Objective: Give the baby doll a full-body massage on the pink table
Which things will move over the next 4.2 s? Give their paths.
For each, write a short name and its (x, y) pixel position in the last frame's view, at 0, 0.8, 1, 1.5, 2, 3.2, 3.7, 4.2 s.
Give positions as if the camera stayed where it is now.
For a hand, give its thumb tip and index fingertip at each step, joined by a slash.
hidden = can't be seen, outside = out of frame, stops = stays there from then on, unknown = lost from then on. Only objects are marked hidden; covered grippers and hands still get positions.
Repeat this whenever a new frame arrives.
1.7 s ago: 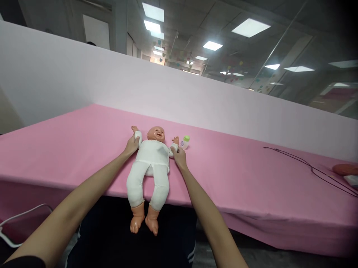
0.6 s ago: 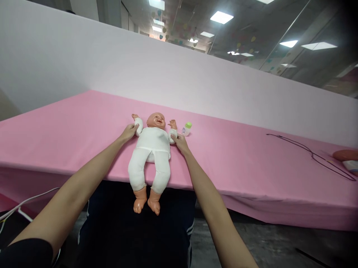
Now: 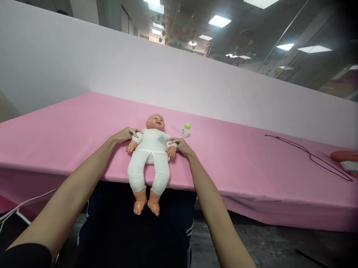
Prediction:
left hand: (137, 141)/(136, 138) (139, 133)/(139, 130) (135, 141)/(132, 137) (142, 127)/(138, 133) (135, 140)/(135, 136) (134, 141)/(134, 138) (141, 127)/(138, 130) (123, 126)/(111, 118)
right hand: (171, 148)/(169, 144) (169, 143)/(168, 138) (170, 146)/(171, 145) (168, 137)/(169, 141) (170, 147)/(170, 145) (170, 147)/(169, 145) (168, 137)/(169, 138) (187, 135)/(191, 135)

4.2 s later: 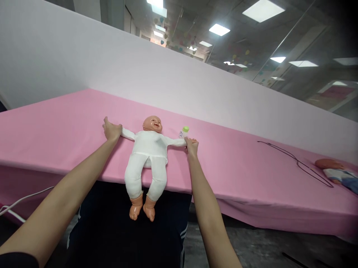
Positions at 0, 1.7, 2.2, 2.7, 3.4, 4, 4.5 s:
right hand: (185, 137)/(189, 138) (176, 124)/(178, 116) (150, 141)/(161, 119) (153, 145)/(154, 134) (153, 153)/(157, 143) (155, 148)/(161, 141) (153, 141)/(157, 135)

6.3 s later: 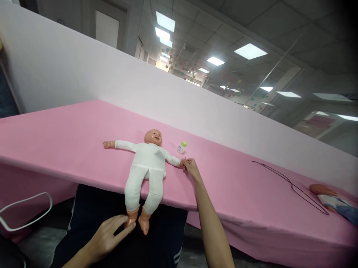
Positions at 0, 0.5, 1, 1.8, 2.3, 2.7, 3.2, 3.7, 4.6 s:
left hand: (124, 228)/(136, 224) (137, 165)/(141, 162) (118, 190)/(123, 185) (130, 171)/(131, 167) (123, 178)/(123, 174) (128, 165)/(127, 159) (112, 188)/(112, 182) (119, 175)/(119, 168) (111, 175)/(112, 168)

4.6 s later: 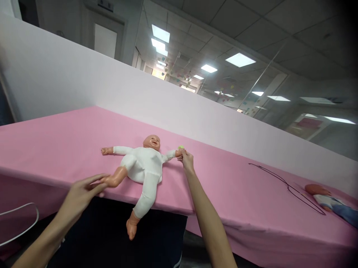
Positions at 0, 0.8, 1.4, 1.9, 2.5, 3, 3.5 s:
left hand: (108, 181)/(109, 174) (128, 160)/(127, 157) (113, 177)/(113, 171) (107, 180)/(106, 174) (107, 238)/(109, 230) (127, 145)/(121, 139) (123, 148)/(118, 143)
right hand: (179, 148)/(179, 154) (166, 151)/(166, 158) (177, 148)/(176, 154) (180, 150)/(180, 156) (182, 169)/(183, 167) (136, 225)/(133, 208) (171, 236)/(169, 216)

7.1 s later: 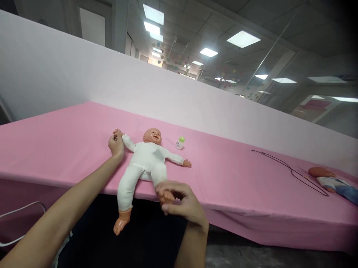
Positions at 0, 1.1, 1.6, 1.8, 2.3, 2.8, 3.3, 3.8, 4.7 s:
left hand: (121, 130)/(122, 138) (120, 132)/(122, 140) (142, 141)/(137, 144) unknown
right hand: (158, 210)/(155, 195) (156, 207)/(153, 195) (150, 164)/(149, 157) (155, 207)/(152, 195) (154, 164)/(154, 158) (163, 235)/(154, 216) (147, 176)/(148, 167) (159, 233)/(152, 217) (170, 219)/(162, 202)

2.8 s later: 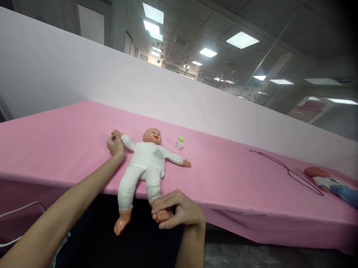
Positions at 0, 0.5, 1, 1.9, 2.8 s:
left hand: (117, 132)/(119, 139) (142, 143)/(137, 146) (124, 131)/(123, 139) (120, 132)/(124, 141) unknown
right hand: (162, 235)/(153, 216) (147, 176)/(147, 166) (159, 233)/(151, 217) (169, 219)/(162, 202) (166, 221)/(160, 205)

